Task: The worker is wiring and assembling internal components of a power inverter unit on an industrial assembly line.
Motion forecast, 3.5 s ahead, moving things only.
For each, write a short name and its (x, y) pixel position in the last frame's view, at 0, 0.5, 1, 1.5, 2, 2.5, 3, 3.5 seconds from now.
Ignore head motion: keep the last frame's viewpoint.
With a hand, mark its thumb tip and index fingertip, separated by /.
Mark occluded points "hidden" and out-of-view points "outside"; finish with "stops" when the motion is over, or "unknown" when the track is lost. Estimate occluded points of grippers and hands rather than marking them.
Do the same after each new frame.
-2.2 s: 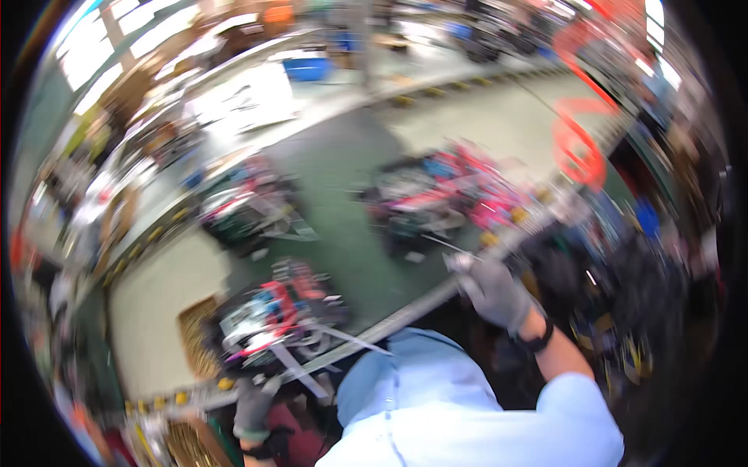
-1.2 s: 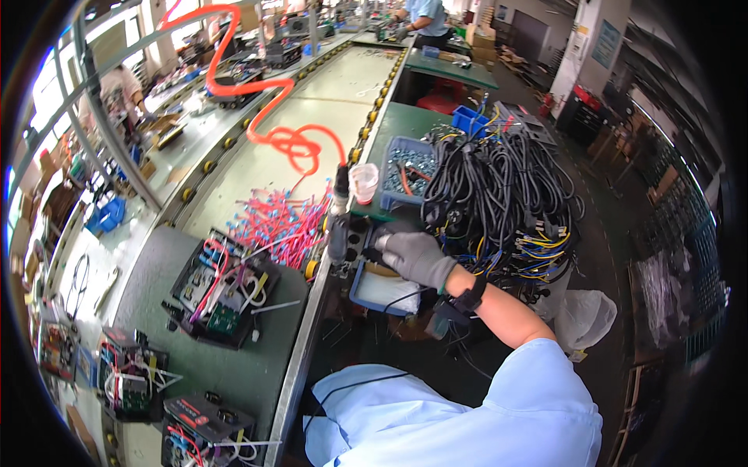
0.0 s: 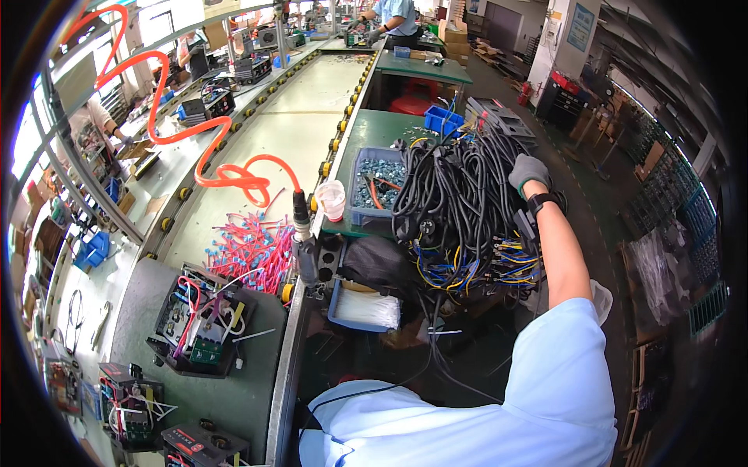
black power cord: (522, 169) (516, 158) (549, 152) (554, 133) (199, 377) (192, 433) outside hidden
black power cord: (522, 175) (521, 167) (549, 170) (551, 158) (375, 330) (378, 364) (426, 301) (382, 313)
left hand: (172, 445)/(150, 424) (159, 448)/(142, 430) (150, 454)/(137, 438) outside/(142, 453) (303, 410)/(248, 341) (263, 461)/(237, 416) outside outside
right hand: (517, 175)/(520, 169) (509, 172)/(516, 167) (543, 129)/(544, 123) (569, 92)/(544, 84) (262, 409)/(230, 355) (388, 340)/(360, 281) (522, 161)/(530, 153) (543, 108)/(534, 81)

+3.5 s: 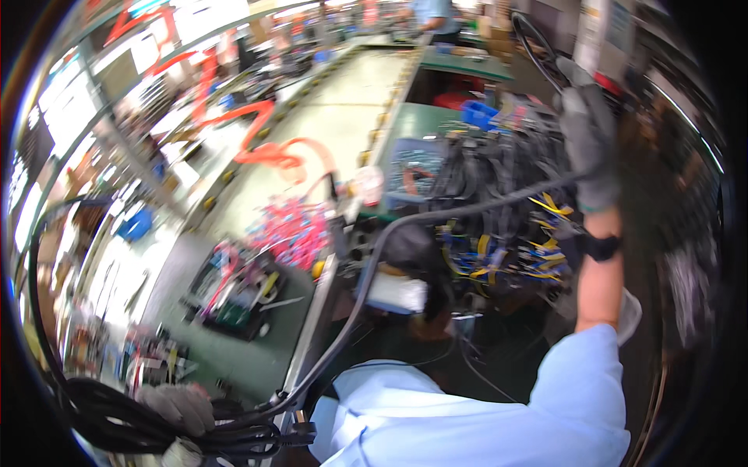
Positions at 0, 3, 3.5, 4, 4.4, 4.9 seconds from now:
black power cord: (140, 426) (122, 461) (117, 450) (180, 422) (180, 413) (137, 457)
black power cord: (380, 245) (161, 287) (175, 245) (200, 188) (134, 285) (165, 326)
right hand: (567, 99)/(559, 73) (135, 50)/(139, 55) unknown

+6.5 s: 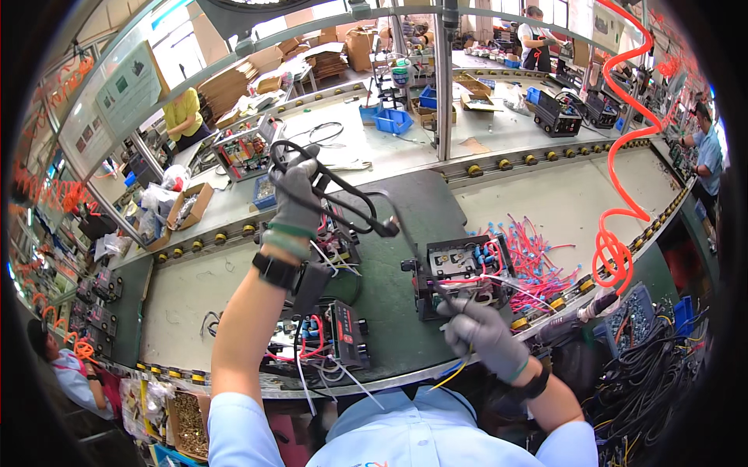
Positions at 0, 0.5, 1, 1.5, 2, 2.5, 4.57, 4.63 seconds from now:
black power cord: (368, 204) (377, 214) (389, 260) (391, 278) (392, 281) (383, 284) (388, 278) (389, 276)
left hand: (312, 163)/(315, 150) (336, 139)/(329, 139) (357, 291)/(361, 286) (451, 359)/(453, 331) (424, 337)/(425, 327) (415, 332)/(425, 322) (394, 339)/(399, 337) (395, 338)/(399, 335)
right hand: (455, 323)/(441, 311) (429, 341)/(415, 325) (419, 291)/(419, 282) (444, 363)/(448, 356) (436, 331)/(436, 329) (413, 323)/(407, 317) (397, 314)/(389, 316) (398, 309)/(393, 310)

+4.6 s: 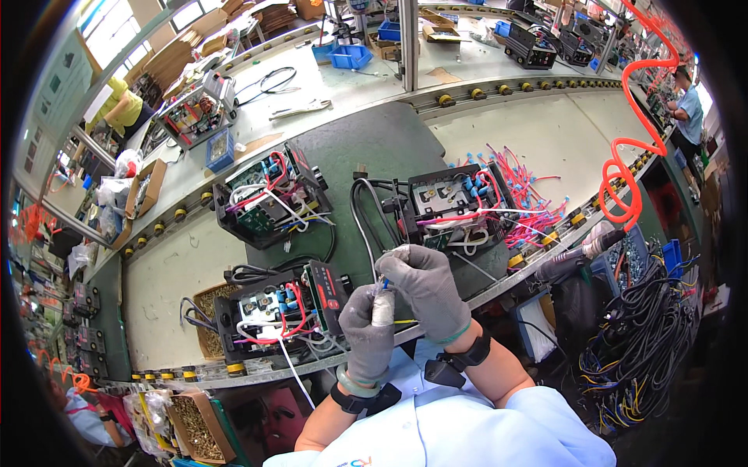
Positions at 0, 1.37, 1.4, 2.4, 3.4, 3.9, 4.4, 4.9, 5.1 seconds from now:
right hand: (385, 261)/(379, 262) (383, 268)/(367, 268) (382, 268)/(368, 268) (385, 263)/(384, 274) (385, 276)/(373, 278) (393, 265)/(385, 275) (394, 271)/(377, 270) (390, 275)/(389, 278) (391, 266)/(385, 270)

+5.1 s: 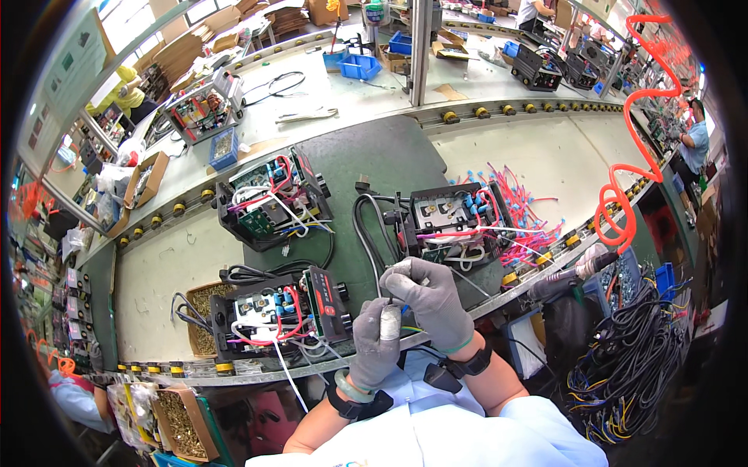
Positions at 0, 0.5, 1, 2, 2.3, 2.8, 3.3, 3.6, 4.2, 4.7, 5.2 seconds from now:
black power cord: (367, 231) (394, 244) (396, 237) (416, 258) (385, 249) (386, 258) (387, 259) (392, 265) (385, 254) (377, 241) (386, 252)
left hand: (392, 308)/(398, 306) (394, 297)/(388, 273) (375, 299)/(376, 278) (405, 220)/(405, 224) (368, 221)/(367, 220) (374, 226)/(376, 225) (381, 227)/(377, 226) (394, 228)/(397, 207) (366, 242)/(366, 240) (349, 224)/(348, 229) (389, 221)/(383, 222)
right hand: (393, 278)/(386, 282) (446, 271)/(431, 251) (385, 298)/(386, 280) (410, 217)/(413, 213) (436, 205)/(434, 189) (433, 221)/(430, 206) (418, 221)/(410, 207) (418, 225)/(413, 210) (412, 230)/(412, 217) (433, 210)/(443, 210) (463, 197)/(469, 208)

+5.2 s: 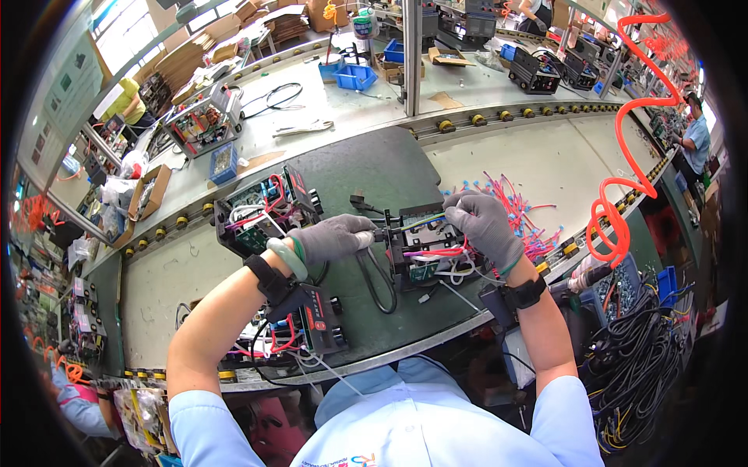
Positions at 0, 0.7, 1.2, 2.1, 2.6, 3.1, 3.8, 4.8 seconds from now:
black power cord: (374, 266) (381, 278) (378, 278) (378, 276) (383, 239) (367, 221) (373, 218) (336, 231)
left hand: (376, 236)/(372, 236) (372, 257)/(368, 245) (419, 224)/(412, 209) (400, 218)/(390, 218) (395, 265)/(377, 265) (392, 280)/(379, 292) (387, 278)/(383, 292) (407, 247)/(395, 253)
right hand: (449, 211)/(456, 221) (445, 214)/(452, 222) (447, 219)/(454, 222) (418, 231)/(417, 221) (428, 250)/(427, 247) (416, 259)/(418, 256) (416, 267)/(414, 262) (421, 245)/(409, 238)

